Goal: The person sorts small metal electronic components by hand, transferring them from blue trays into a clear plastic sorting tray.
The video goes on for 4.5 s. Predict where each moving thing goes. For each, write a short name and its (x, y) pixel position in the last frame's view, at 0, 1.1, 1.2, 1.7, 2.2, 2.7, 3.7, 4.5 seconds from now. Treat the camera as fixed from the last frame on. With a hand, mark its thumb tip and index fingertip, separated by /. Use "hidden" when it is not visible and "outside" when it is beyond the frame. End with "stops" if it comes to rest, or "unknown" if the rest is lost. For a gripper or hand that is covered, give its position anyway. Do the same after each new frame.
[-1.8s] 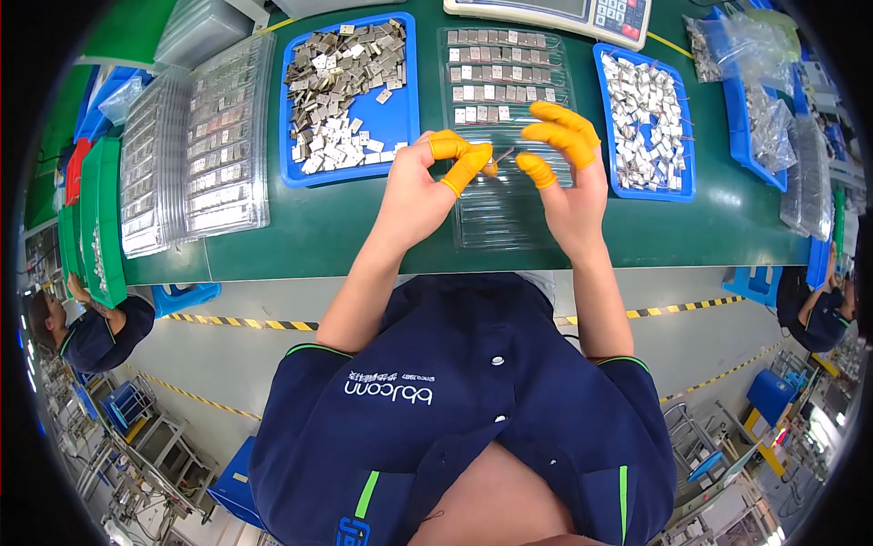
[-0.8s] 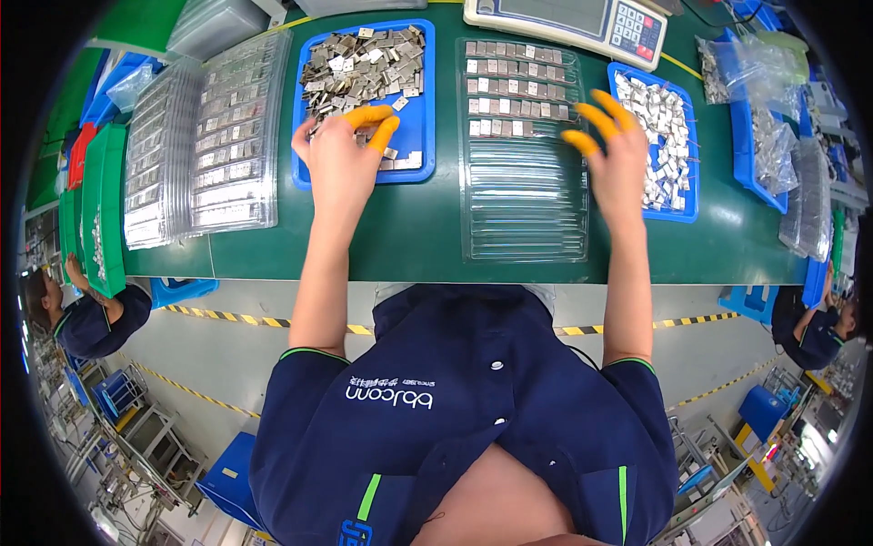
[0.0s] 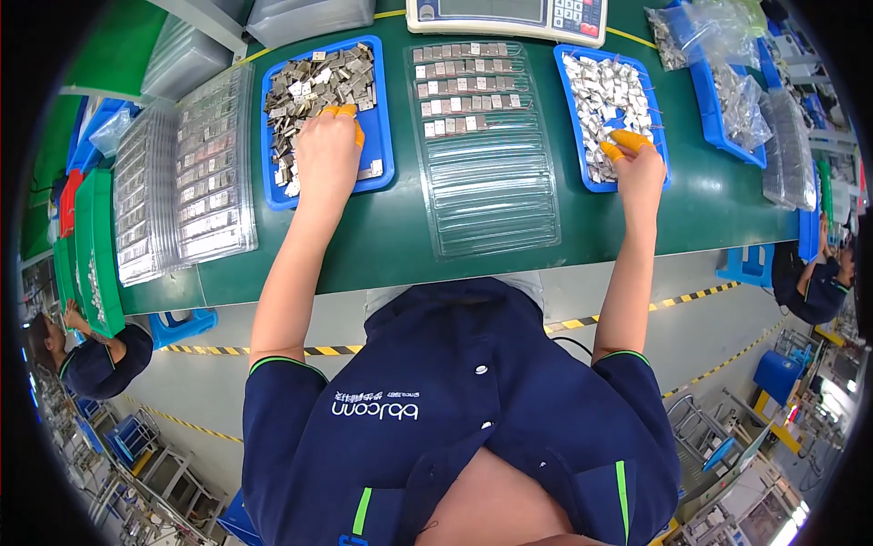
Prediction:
small metal shell: (349, 115) (430, 120) (441, 126) (430, 118) (460, 131) (461, 149) (472, 183) (472, 164)
white plastic insert with wire lead: (610, 142) (544, 118) (500, 120) (523, 112) (473, 126) (472, 149) (486, 185) (477, 165)
left hand: (351, 125)/(343, 120) (418, 135)/(418, 116) (433, 142)/(432, 121) (422, 133)/(419, 112) (453, 146)/(447, 126) (446, 158)/(444, 139) (460, 188)/(459, 158) (466, 171)/(460, 142)
right hand: (613, 151)/(623, 142) (562, 123)/(568, 108) (517, 126)/(525, 107) (534, 119)/(535, 100) (487, 137)/(487, 114) (490, 163)/(487, 144) (505, 196)/(503, 178) (480, 190)/(473, 161)

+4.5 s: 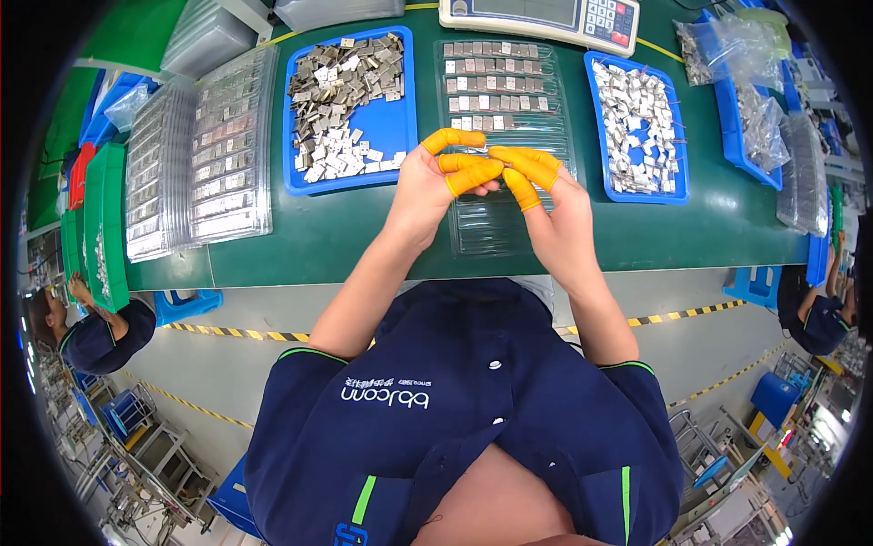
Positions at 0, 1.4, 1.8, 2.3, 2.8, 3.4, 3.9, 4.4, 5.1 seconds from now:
small metal shell: (499, 164) (521, 123) hidden hidden hidden (518, 127) stops
white plastic insert with wire lead: (477, 148) (477, 148) (477, 148) (477, 148) (467, 132) (487, 151) (503, 159) (505, 165) (520, 218)
small metal shell: hidden hidden hidden hidden (400, 152) (442, 131) (486, 159) (495, 164) (513, 210)
left hand: (493, 170)/(487, 141) (360, 161)/(374, 167) (336, 172)/(331, 163) (369, 156)/(370, 136) (398, 166)/(400, 147) (432, 145)/(433, 133) (474, 167)/(478, 155) (484, 175)/(485, 161) (495, 205)/(507, 197)
right hand: (505, 191)/(500, 161) (547, 129)/(540, 119) (502, 152)/(479, 143) (501, 148)/(479, 140) (499, 146)/(477, 140) (493, 166)/(491, 144) (518, 165)/(515, 144) (519, 175)/(522, 154) (508, 232)/(502, 193)

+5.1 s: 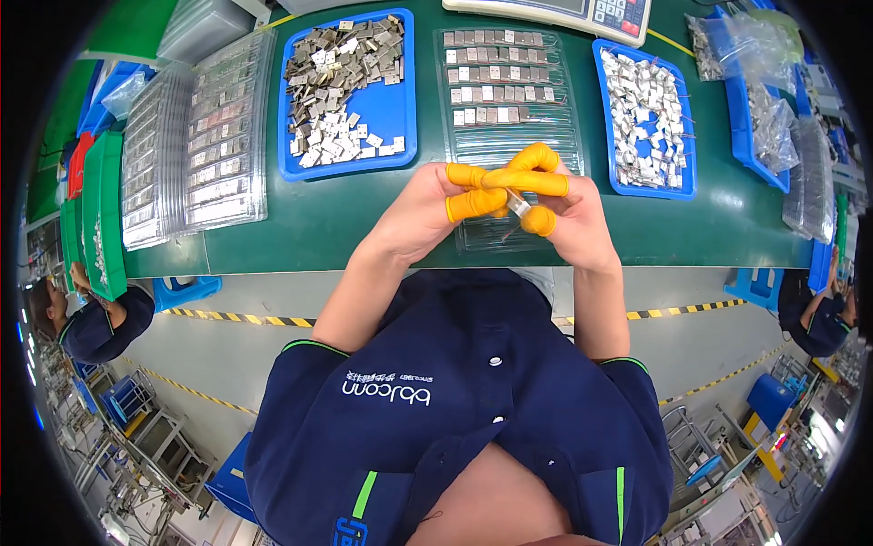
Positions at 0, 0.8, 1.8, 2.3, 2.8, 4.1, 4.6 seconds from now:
white plastic insert with wire lead: (521, 207) (507, 156) hidden hidden hidden hidden hidden
small metal shell: (513, 199) (502, 157) (544, 114) (533, 114) stops
left hand: (495, 194)/(508, 185) (493, 158)/(504, 159) (525, 239)/(529, 168) (491, 236)/(504, 186) (468, 217)/(482, 165) (341, 78)/(334, 60) (363, 87)/(356, 68)
right hand: (508, 221)/(503, 181) (527, 175)/(525, 150) (564, 126)/(561, 112) (554, 124)/(553, 111) (639, 161)/(647, 136) (542, 184)/(547, 171) (554, 183)/(558, 174)

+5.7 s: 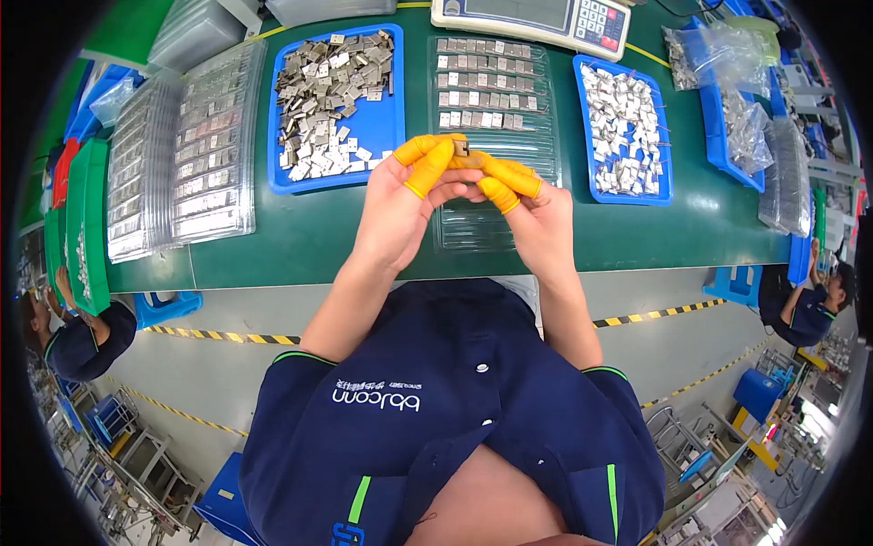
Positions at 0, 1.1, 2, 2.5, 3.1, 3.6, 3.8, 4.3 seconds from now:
white plastic insert with wire lead: (476, 162) (486, 156) (490, 198) hidden hidden hidden hidden hidden
small metal shell: (461, 146) (474, 155) (487, 193) (501, 170) (506, 163) (503, 154) (533, 130) (525, 123)
left hand: (439, 152)/(459, 144) (463, 165)/(466, 148) (467, 192)/(474, 176) (486, 169)/(495, 178) (491, 174)/(504, 176) (488, 162)/(500, 167) (473, 151)/(485, 153) (361, 159)/(372, 150)
right hand: (480, 196)/(478, 161) (498, 168)/(500, 146) (486, 204)/(487, 175) (513, 190)/(510, 170) (518, 177)/(521, 161) (513, 173)/(517, 159) (548, 143)/(548, 130) (557, 140)/(551, 124)

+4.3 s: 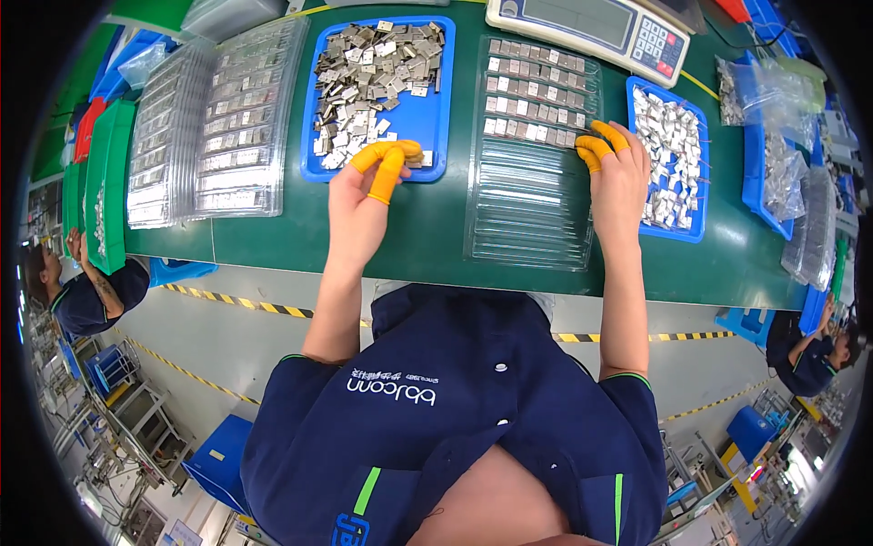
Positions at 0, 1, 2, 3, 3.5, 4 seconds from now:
white plastic insert with wire lead: hidden (655, 171) (581, 168) (544, 216) (528, 192) (538, 189)
small metal shell: hidden (390, 137) (533, 155) (542, 207) (526, 189) (533, 186)
left hand: (398, 157)/(410, 148) (395, 146)/(384, 131) (520, 154)/(524, 128) (534, 204)/(544, 156) (521, 211)/(523, 200) (526, 203)/(531, 200)
right hand: (597, 159)/(594, 142) (660, 180)/(668, 169) (584, 184)/(580, 155) (531, 231)/(539, 190) (534, 212)/(541, 181) (543, 212)/(547, 198)

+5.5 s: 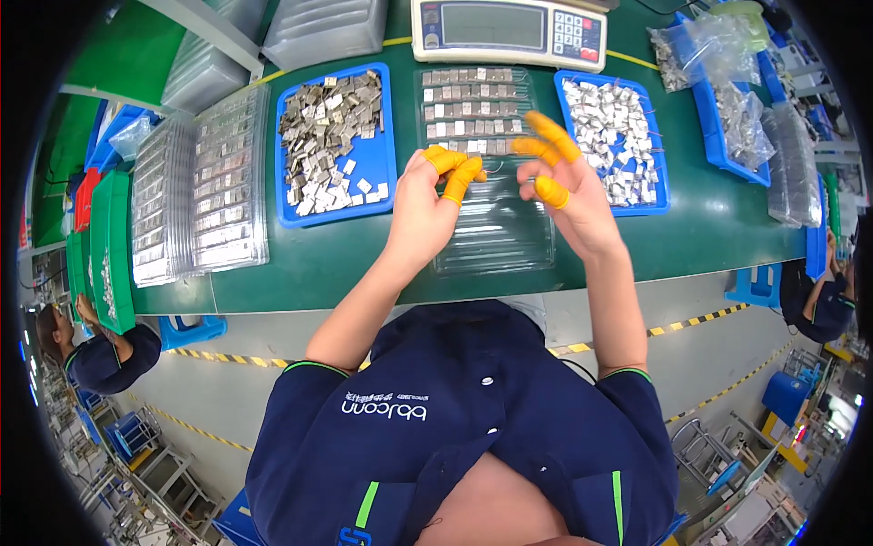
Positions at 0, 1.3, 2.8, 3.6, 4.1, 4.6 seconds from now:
small metal shell: (482, 169) (517, 147) (524, 145) stops
left hand: (469, 175)/(477, 173) (512, 188)/(508, 144) (456, 186)/(443, 154) (359, 197)/(358, 179) (317, 147)/(301, 128) (325, 116)/(318, 104)
right hand: (535, 179)/(527, 138) (542, 158)/(539, 146) (563, 169)/(554, 153) (611, 173)/(627, 156) (616, 158)/(630, 142) (637, 146)/(640, 135)

